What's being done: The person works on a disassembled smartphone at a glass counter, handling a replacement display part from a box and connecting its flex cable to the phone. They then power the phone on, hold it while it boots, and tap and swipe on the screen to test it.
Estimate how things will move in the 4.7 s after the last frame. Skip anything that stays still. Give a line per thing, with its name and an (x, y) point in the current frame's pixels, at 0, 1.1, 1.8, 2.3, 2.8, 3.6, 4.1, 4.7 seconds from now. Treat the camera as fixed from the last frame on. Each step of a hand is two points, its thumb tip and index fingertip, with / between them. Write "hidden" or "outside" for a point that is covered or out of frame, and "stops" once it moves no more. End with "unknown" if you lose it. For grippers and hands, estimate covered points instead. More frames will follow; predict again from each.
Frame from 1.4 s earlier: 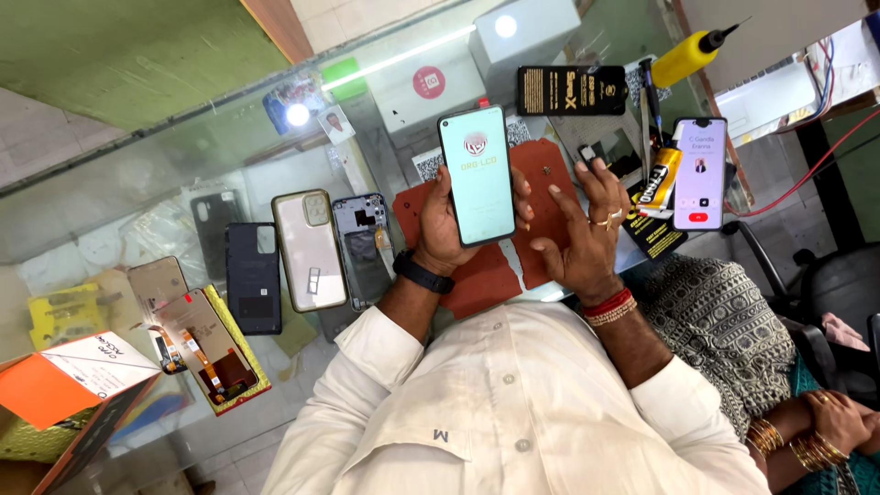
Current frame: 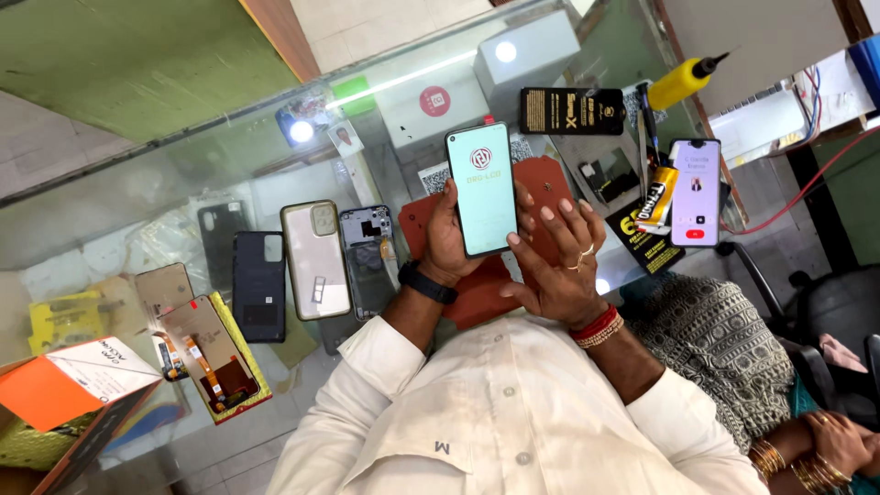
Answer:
right hand: (497, 290)/(511, 234) (502, 276)/(522, 223) (496, 283)/(507, 231) (493, 294)/(497, 242) (507, 280)/(515, 216) (495, 293)/(505, 242) (497, 286)/(504, 223) (502, 287)/(514, 230)

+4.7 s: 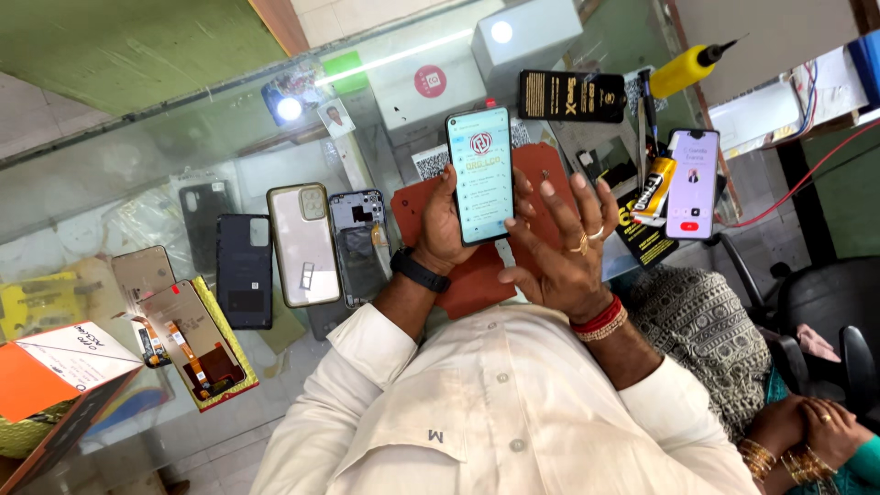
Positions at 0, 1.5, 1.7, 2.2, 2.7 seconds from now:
right hand: (497, 274)/(510, 216) (495, 247)/(513, 179) (480, 260)/(495, 191) (487, 256)/(505, 190) (470, 276)/(481, 210)

